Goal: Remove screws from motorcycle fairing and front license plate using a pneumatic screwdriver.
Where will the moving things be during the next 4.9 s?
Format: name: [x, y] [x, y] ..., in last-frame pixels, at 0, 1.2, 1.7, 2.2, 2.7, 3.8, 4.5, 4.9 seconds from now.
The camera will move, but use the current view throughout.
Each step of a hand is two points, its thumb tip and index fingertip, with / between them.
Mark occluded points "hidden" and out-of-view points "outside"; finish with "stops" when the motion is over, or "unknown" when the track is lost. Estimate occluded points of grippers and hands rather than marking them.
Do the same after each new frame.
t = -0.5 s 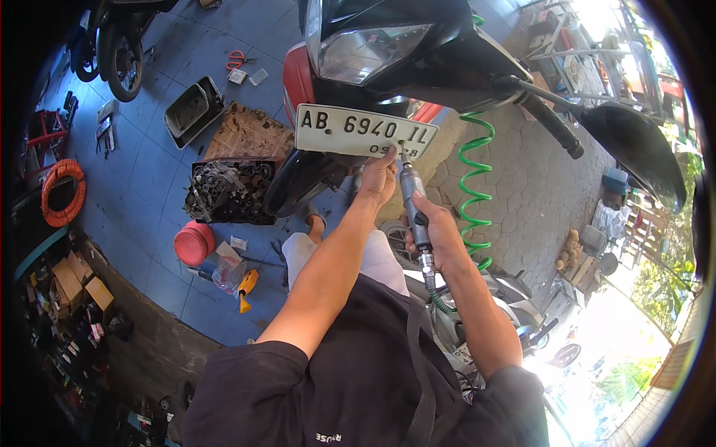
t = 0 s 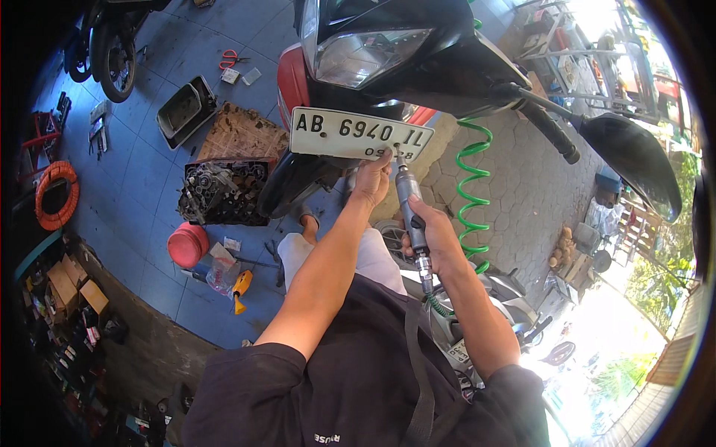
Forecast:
left hand: [390, 151]/[384, 149] [398, 152]/[394, 141] [398, 154]/[393, 142] [398, 157]/[391, 150] [383, 163]/[385, 156] [384, 156]/[386, 152] [391, 159]/[387, 166] [386, 163]/[386, 162]
right hand: [414, 196]/[407, 215] [425, 195]/[416, 215] [419, 198]/[413, 212] [415, 202]/[414, 216] [416, 202]/[416, 214] [412, 202]/[414, 215] [414, 212]/[418, 220] [423, 224]/[427, 231]

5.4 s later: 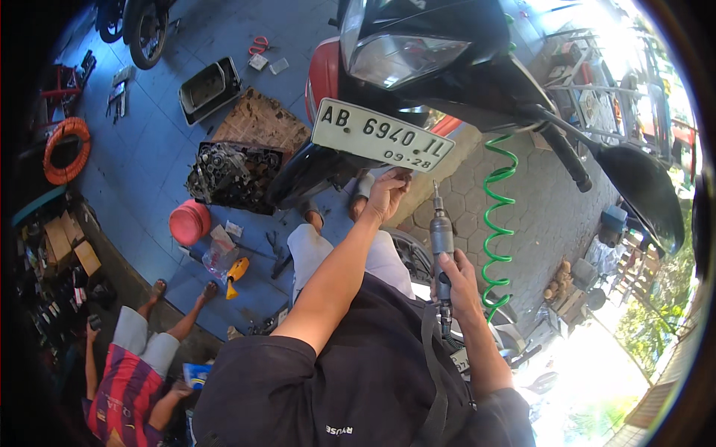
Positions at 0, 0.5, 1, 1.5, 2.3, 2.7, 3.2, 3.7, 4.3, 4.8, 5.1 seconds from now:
silver pneumatic screwdriver: [443, 248] [456, 243] [444, 236] [411, 224] [390, 249] [388, 246] [403, 234] [417, 241] [422, 242] [429, 249] [430, 246]
white license plate: [383, 136] [378, 140] [342, 149] [329, 148] [339, 147] [338, 145] [340, 144] [327, 142] [319, 143] [358, 145] [342, 153]
left hand: [404, 177]/[408, 172] [395, 163]/[403, 166] [335, 181]/[339, 184] [298, 165]/[303, 174] [334, 120]/[341, 123] [331, 115]/[337, 118] [355, 153]/[321, 136] [367, 161]/[336, 140] [314, 156]/[301, 163] [342, 154]/[367, 165] [332, 160]/[354, 173]
right hand: [444, 253]/[441, 255] [459, 246]/[454, 251] [446, 243]/[440, 245] [412, 236]/[407, 236] [387, 257]/[391, 253] [384, 257]/[393, 250] [402, 249]/[417, 232] [420, 255]/[430, 241] [424, 256]/[433, 242] [430, 264]/[441, 252] [430, 261]/[441, 247]

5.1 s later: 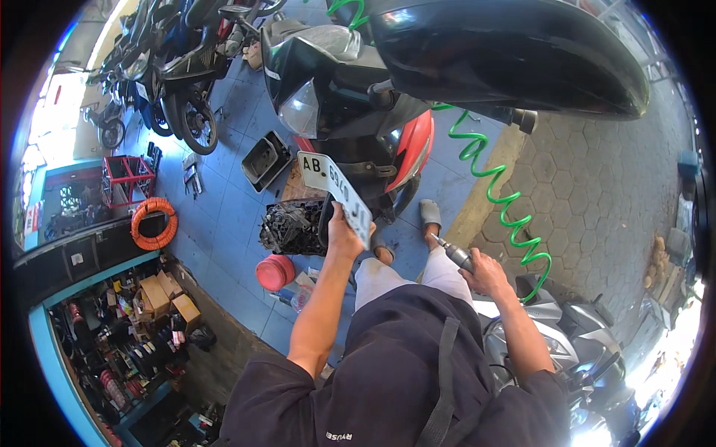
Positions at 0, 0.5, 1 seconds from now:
silver pneumatic screwdriver: [461, 258] [462, 258] [467, 226]
white license plate: [338, 192] [328, 191] [323, 186]
left hand: [333, 200]/[350, 206] [327, 204]/[335, 224] [309, 204]/[319, 216]
right hand: [463, 273]/[475, 257] [463, 271]/[476, 257] [473, 241]/[482, 224]

